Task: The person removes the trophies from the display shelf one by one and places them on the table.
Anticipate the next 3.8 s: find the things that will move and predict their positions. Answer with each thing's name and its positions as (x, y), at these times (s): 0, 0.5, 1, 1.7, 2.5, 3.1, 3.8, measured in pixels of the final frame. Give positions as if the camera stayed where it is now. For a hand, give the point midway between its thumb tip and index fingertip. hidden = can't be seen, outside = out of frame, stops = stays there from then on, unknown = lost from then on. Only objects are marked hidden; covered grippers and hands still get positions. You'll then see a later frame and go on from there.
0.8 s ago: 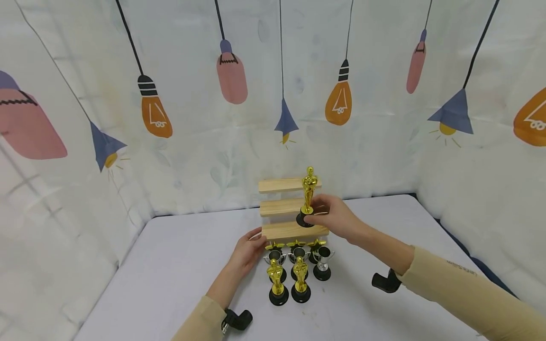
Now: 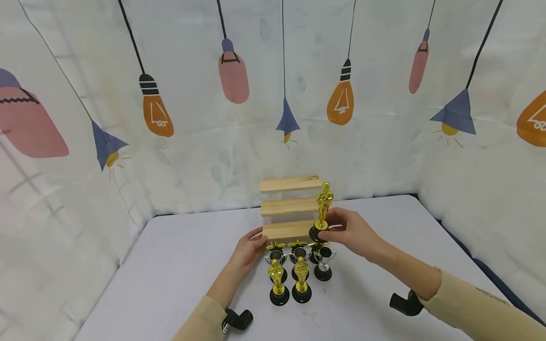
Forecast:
gold statuette trophy with black base: (322, 212) (328, 224) (333, 237) (335, 257) (334, 271) (330, 276) (329, 278)
right hand: (312, 230) (317, 242) (322, 252) (323, 272) (323, 287) (323, 292) (320, 292)

